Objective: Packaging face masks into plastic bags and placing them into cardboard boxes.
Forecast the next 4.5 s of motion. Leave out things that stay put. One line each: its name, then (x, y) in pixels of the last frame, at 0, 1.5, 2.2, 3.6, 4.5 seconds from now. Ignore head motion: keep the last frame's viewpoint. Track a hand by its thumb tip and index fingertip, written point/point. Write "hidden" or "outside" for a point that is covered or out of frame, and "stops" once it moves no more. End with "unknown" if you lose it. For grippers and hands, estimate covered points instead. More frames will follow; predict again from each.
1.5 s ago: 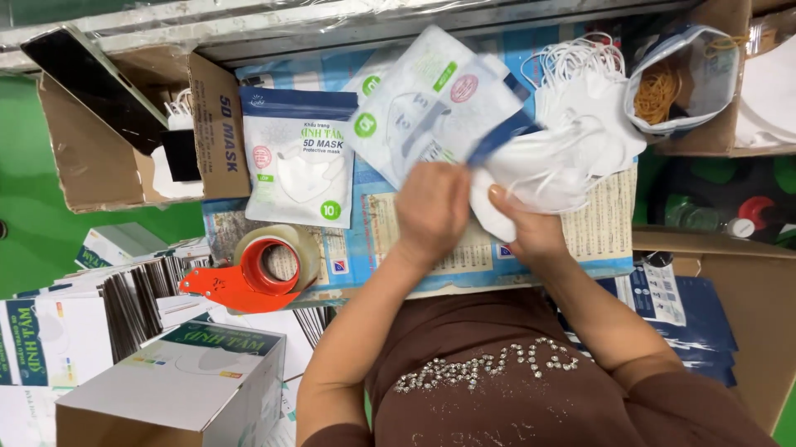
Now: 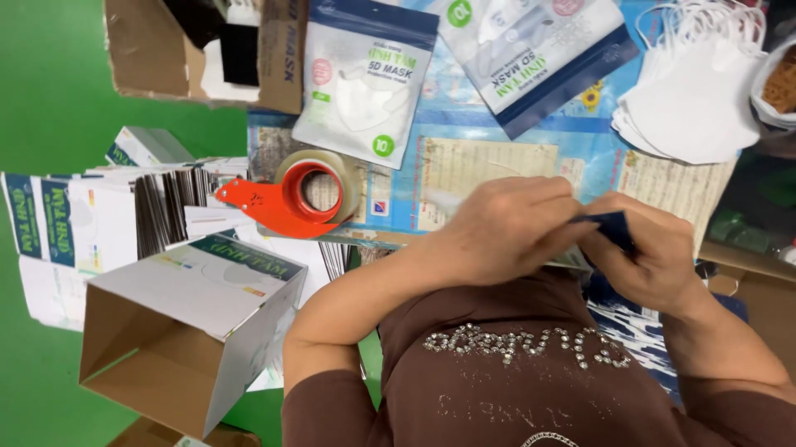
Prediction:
white and navy mask bag: (595, 231) (359, 84) stops
stack of white face masks: hidden hidden hidden outside (706, 206)
left hand: (585, 227)/(568, 216) (515, 136)/(494, 63) (549, 142)/(525, 63) (521, 112)/(485, 54) (406, 168)/(491, 176)
right hand: (577, 228)/(576, 221) outside outside outside (547, 234)/(553, 188)

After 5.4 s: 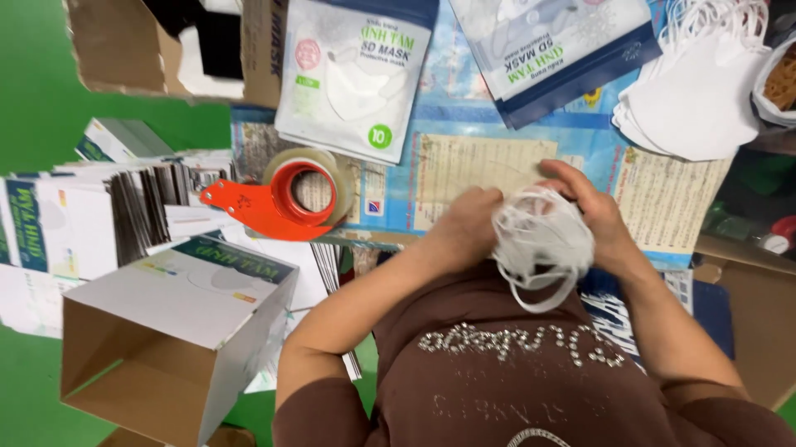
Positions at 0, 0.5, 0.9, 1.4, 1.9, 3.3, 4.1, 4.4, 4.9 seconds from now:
stack of white face masks: (542, 238) (663, 150) (653, 149) (651, 123) (629, 157) hidden hidden hidden hidden
white and navy mask bag: (553, 47) (553, 17) (533, 14) (521, 61) (545, 164) (583, 234) (576, 227) (571, 223) (554, 182)
left hand: (509, 233)/(507, 226) (573, 93)/(577, 82) (565, 70)/(563, 69) (566, 126)/(559, 120) (616, 227)/(619, 192) (642, 245)/(623, 226) (648, 251)/(623, 228) (623, 216)/(594, 196) (535, 193)/(522, 138)
right hand: (533, 220)/(539, 176) (590, 173)/(597, 141) (591, 173)/(623, 121) (585, 143)/(591, 109) (602, 185)/(604, 160) (643, 205)/(644, 189) (622, 219)/(620, 211) (628, 224)/(628, 207) (669, 213)/(637, 231)

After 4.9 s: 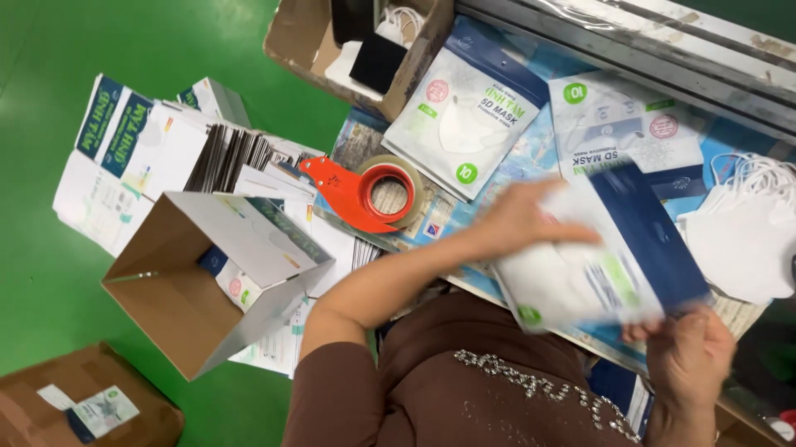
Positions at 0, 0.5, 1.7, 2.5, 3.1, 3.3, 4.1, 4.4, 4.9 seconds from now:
white and navy mask bag: (599, 251) (460, 105) (452, 107) stops
stack of white face masks: hidden hidden hidden hidden hidden hidden (590, 252) (563, 265) (561, 293)
left hand: (591, 245)/(588, 201) (456, 95)/(445, 54) (601, 235)/(606, 163) (600, 220)/(595, 151) (597, 218)/(588, 151) (595, 216)/(587, 150) (556, 253)/(580, 213) (536, 298)/(556, 263) (545, 301)/(549, 275)
right hand: (696, 311)/(662, 317) (562, 288)/(563, 273) (788, 34)/outside (783, 41)/outside unknown

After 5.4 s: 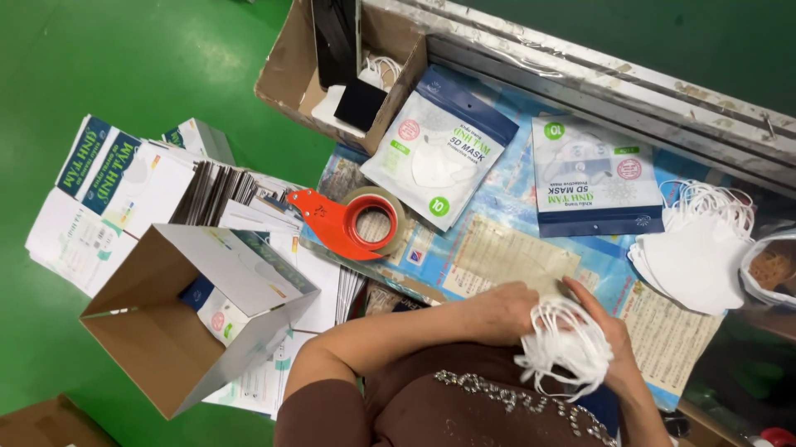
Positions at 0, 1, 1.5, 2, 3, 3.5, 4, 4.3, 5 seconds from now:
stack of white face masks: (566, 341) (642, 282) (670, 246) (666, 255) hidden hidden hidden hidden hidden
white and navy mask bag: (596, 175) (591, 165) (589, 178) (573, 209) (582, 325) (582, 341) (574, 315) (522, 249) (460, 146)
stack of filled mask bags: (440, 150) (440, 150) (440, 150) (440, 150) (440, 150) (440, 150) (440, 150) (440, 150) (459, 151)
left hand: (538, 330)/(546, 319) (590, 225)/(587, 223) (589, 229)/(584, 225) (603, 272)/(600, 259) (613, 348)/(615, 313) (618, 339)/(607, 326) (596, 283)/(582, 280) (513, 207)/(501, 190) (445, 133)/(426, 118)
right hand: (553, 330)/(566, 283) (595, 286)/(611, 275) (613, 253)/(635, 227) (620, 272)/(630, 254) (603, 340)/(609, 329) (618, 337)/(624, 325) (621, 336)/(626, 330) (585, 266)/(578, 273) (459, 167)/(488, 138)

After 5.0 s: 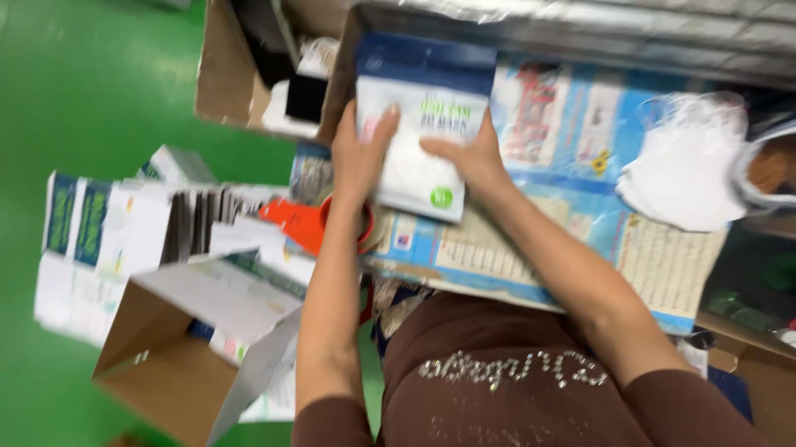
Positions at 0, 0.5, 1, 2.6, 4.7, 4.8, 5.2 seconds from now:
stack of filled mask bags: (418, 129) (562, 183) (515, 208) (555, 250) (191, 337) (185, 333) (193, 338)
bundle of empty mask bags: hidden hidden hidden (667, 367) (546, 177) (528, 167) (498, 137)
left hand: (397, 116)/(373, 102) (538, 242)/(509, 171) (469, 209)/(488, 193) (546, 279)/(523, 235) (151, 356)/(145, 346) (157, 349)/(154, 339) (165, 332)/(120, 329)
right hand: (423, 148)/(447, 104) (552, 239)/(588, 175) (610, 348)/(643, 196) (667, 380)/(664, 385) (475, 137)/(481, 108) (472, 139)/(478, 110) (462, 144)/(465, 117)

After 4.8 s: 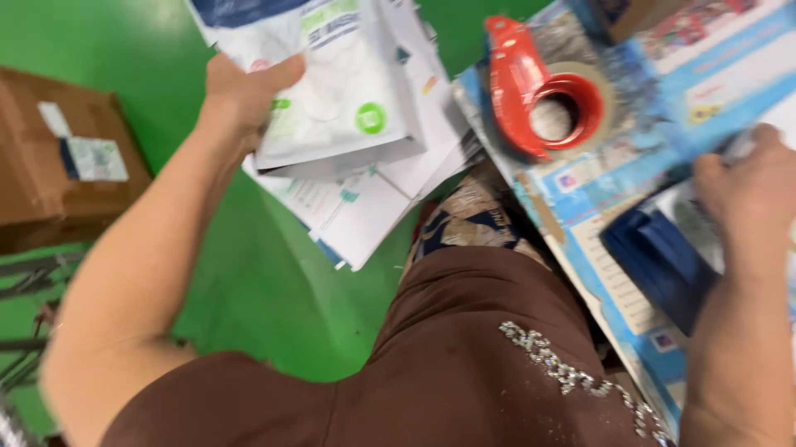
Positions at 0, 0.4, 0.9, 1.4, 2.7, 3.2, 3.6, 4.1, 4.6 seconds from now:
stack of filled mask bags: (321, 75) (321, 86) (388, 94) stops
bundle of empty mask bags: (696, 230) (736, 182) (734, 205) (733, 265) outside outside stops
yellow rubber band: hidden (728, 140) (793, 180) outside hidden hidden hidden hidden hidden
stack of white face masks: hidden hidden hidden hidden hidden outside (744, 307) (680, 354) (705, 313)
white and navy mask bag: hidden hidden hidden hidden outside (781, 84) (781, 84) (781, 84) (739, 74)
left hand: (302, 63)/(295, 51) (315, 54)/(289, 9) (752, 196)/(730, 169) (753, 261)/(767, 242) outside outside (724, 310)/outside (677, 331)/(728, 342) (770, 138)/(778, 117)
right hand: (707, 159)/(745, 140) (734, 157)/(772, 135) outside outside outside outside (698, 324)/(783, 305) (654, 331)/(686, 300) (705, 312)/(731, 307)

